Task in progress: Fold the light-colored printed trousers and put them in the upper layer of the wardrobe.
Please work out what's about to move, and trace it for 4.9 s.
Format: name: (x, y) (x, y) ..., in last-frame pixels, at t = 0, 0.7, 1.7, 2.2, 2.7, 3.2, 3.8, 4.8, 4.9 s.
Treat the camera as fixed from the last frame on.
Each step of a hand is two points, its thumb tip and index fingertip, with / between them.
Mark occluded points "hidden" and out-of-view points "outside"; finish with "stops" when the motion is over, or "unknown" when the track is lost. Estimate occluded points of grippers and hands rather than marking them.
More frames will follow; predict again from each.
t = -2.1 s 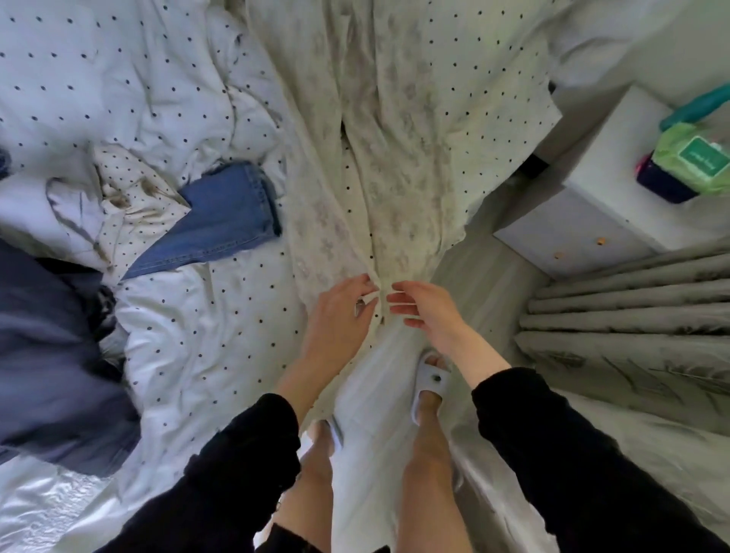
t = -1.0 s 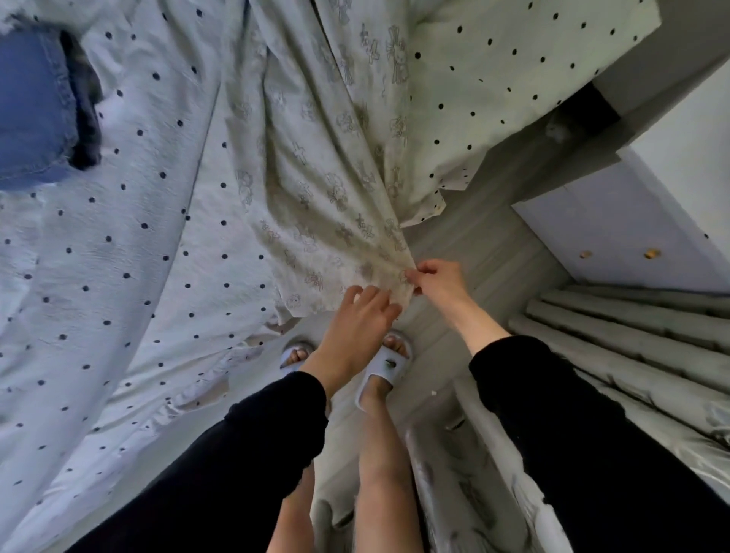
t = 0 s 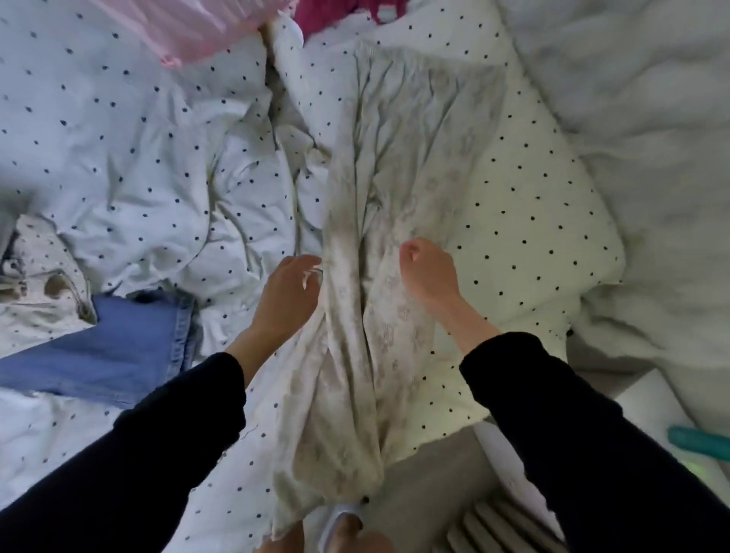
light-colored printed trousers: (367, 262) (398, 222) (400, 172) (393, 178) (388, 196) (388, 220) (378, 255) (376, 293) (371, 294)
left hand: (309, 271)/(318, 256) (347, 127)/(336, 129) (471, 157)/(472, 135) (428, 225)/(433, 206) (421, 240)/(424, 213) (411, 290)/(390, 271) (355, 364)/(345, 331) (346, 478)/(354, 435) (343, 485)/(354, 442)
right hand: (407, 244)/(401, 245) (372, 149)/(365, 109) (454, 55)/(456, 71) (491, 68)/(492, 76) (443, 185)/(446, 189) (443, 208)/(449, 220) (391, 308)/(395, 322) (408, 407)/(410, 414) (391, 423)/(397, 423)

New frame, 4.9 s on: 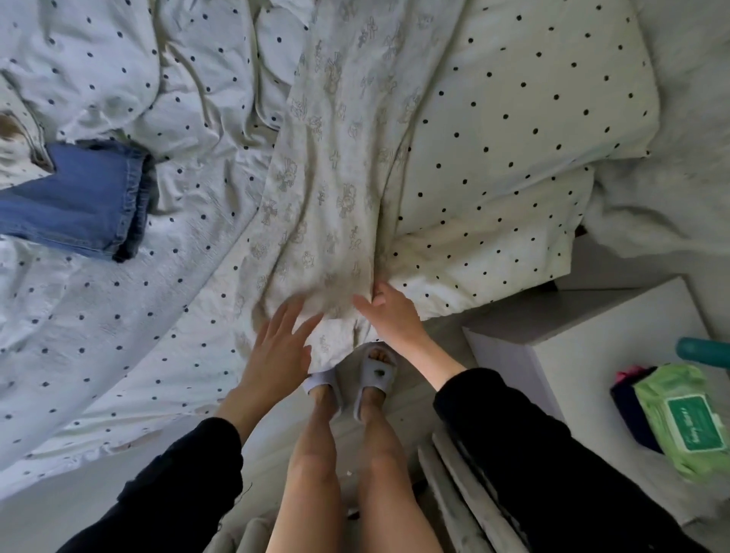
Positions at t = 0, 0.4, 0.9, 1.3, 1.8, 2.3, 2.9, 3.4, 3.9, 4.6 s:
light-colored printed trousers: (336, 154) (331, 191) (325, 227) (322, 254) (316, 275) (310, 281) (280, 276) (166, 260) (73, 250) (212, 178)
left hand: (301, 351)/(315, 315) (252, 344)/(261, 309) (226, 352)/(232, 343) (249, 363)/(243, 355) (225, 383)/(225, 384) (239, 390)/(236, 395) (147, 428)/(152, 431) outside outside (65, 243)/(77, 242)
right hand: (350, 293)/(361, 300) (363, 324)/(371, 354) (363, 358)/(366, 353) (336, 350)/(350, 340) (334, 394)/(334, 393) (328, 361)/(333, 354) (280, 451)/(283, 461) (142, 442)/(140, 446) (46, 476)/(37, 480) (169, 322)/(206, 306)

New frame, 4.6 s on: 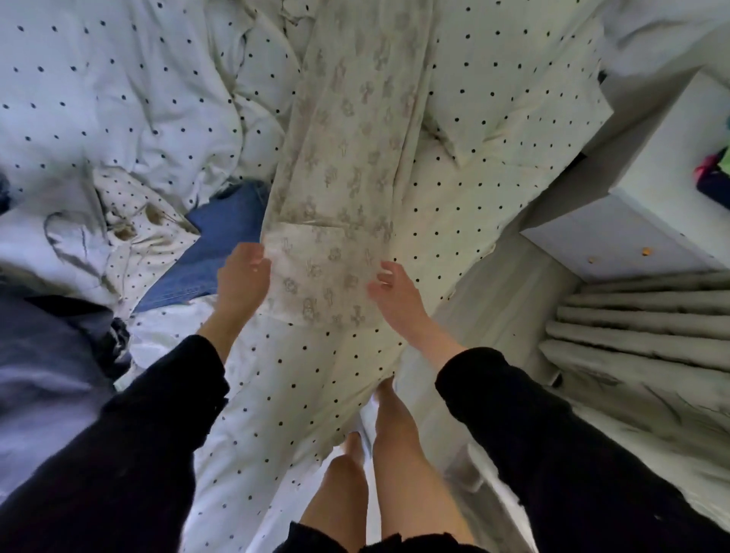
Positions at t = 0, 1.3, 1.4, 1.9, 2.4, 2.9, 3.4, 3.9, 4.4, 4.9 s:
light-colored printed trousers: (348, 154) (360, 106) (364, 95) (361, 98) (358, 121) (357, 111) (362, 89) (357, 98) (356, 126) (361, 134)
left hand: (262, 264)/(266, 262) (266, 215)/(280, 212) (273, 175)/(288, 171) (287, 256)/(310, 222) (283, 249)/(303, 230) (301, 199)/(299, 206) (326, 197)/(336, 170) (287, 200)/(306, 192) (301, 151)/(314, 158) (318, 218)/(340, 164)
right hand: (368, 282)/(376, 265) (395, 231)/(395, 237) (400, 191)/(401, 201) (377, 231)/(379, 221) (382, 274)/(380, 240) (398, 232)/(407, 244) (384, 188)/(396, 161) (390, 218)/(384, 188) (403, 184)/(413, 186) (371, 215)/(379, 173)

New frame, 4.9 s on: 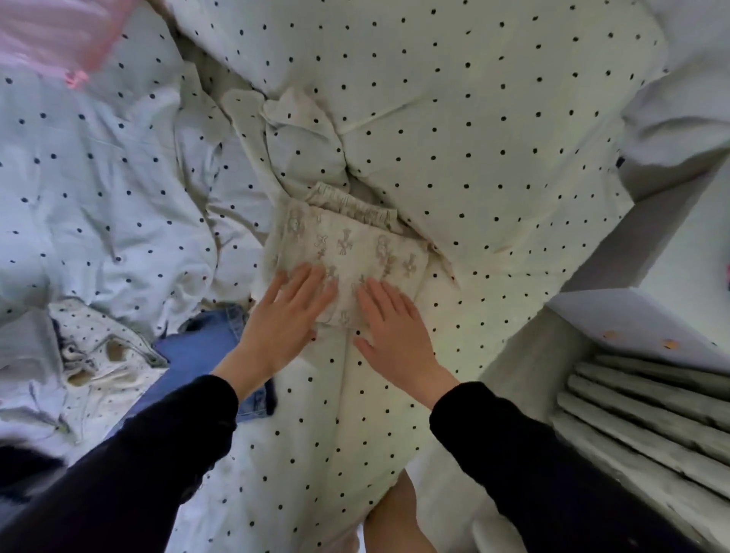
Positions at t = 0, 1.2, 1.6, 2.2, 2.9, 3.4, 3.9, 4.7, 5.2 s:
light-colored printed trousers: (348, 253) (344, 264) (353, 254) (353, 243) outside hidden hidden hidden hidden
left hand: (299, 347)/(324, 289) (301, 263)/(320, 253) (320, 286)/(333, 233) (325, 254)/(335, 221) outside unknown
right hand: (359, 345)/(368, 296) (374, 296)/(382, 305) (392, 250)/(402, 240) (382, 278)/(376, 234) outside unknown

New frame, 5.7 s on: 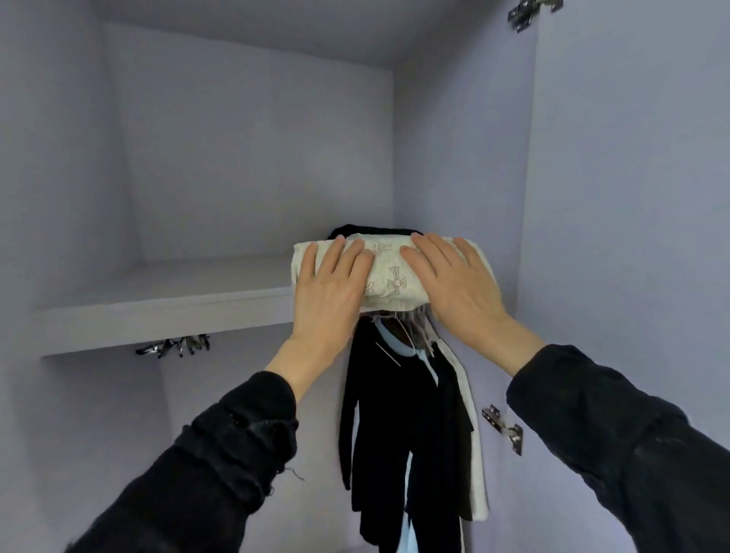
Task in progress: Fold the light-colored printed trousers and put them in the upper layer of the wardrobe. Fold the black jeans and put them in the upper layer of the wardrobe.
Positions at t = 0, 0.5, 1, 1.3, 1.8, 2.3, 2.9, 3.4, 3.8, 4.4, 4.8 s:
light-colored printed trousers: (388, 274) (314, 230) (293, 249) (295, 251) (293, 244) (293, 243) (324, 231) hidden hidden hidden hidden
left hand: (338, 291)/(357, 258) (271, 239)/(284, 228) (275, 260)/(275, 240) (289, 266)/(290, 249) (289, 253)/(287, 244) (291, 248)/(289, 237) (244, 228)/(235, 201) outside unknown
right hand: (444, 297)/(414, 253) (347, 239)/(327, 224) (318, 257)/(294, 235) (304, 262)/(294, 250) (313, 254)/(294, 243) (312, 251)/(295, 235) (268, 220)/(252, 210) outside unknown

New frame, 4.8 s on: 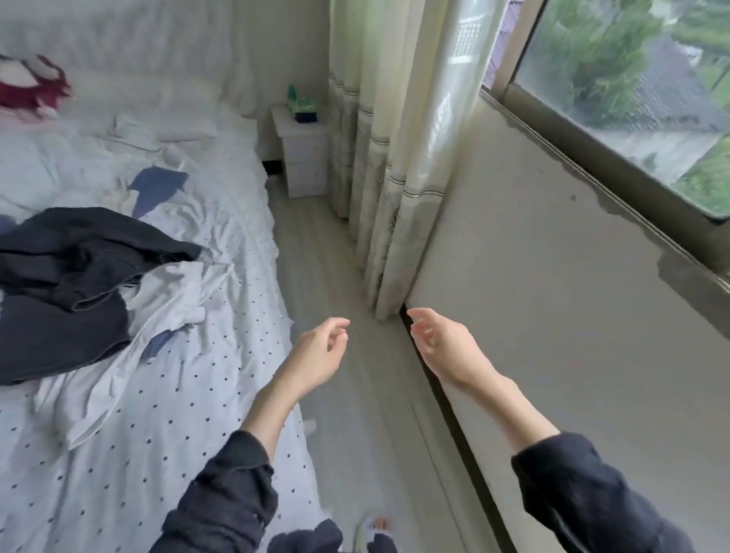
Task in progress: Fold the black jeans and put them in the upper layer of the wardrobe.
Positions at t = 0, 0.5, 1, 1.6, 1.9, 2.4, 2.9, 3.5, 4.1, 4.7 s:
black jeans: (71, 283) (71, 283) (71, 283) (71, 283) (71, 283) (71, 283) (58, 279) (41, 221) (65, 171) (87, 208)
left hand: (343, 332)/(350, 320) (292, 188)/(290, 185) (226, 147)/(217, 146) (154, 143)/(145, 149) (156, 171)/(143, 180) (126, 273)/(103, 290) (73, 282)/(65, 291) (32, 132)/(16, 135) (138, 144)/(130, 151) (183, 175)/(152, 173)
right hand: (419, 326)/(408, 310) (353, 172)/(342, 167) (261, 119)/(248, 120) (158, 100)/(148, 107) (129, 132)/(118, 142) (114, 236)/(83, 245) (107, 255)/(84, 268) (72, 164)/(81, 154) (95, 97)/(92, 95) (123, 136)/(125, 143)

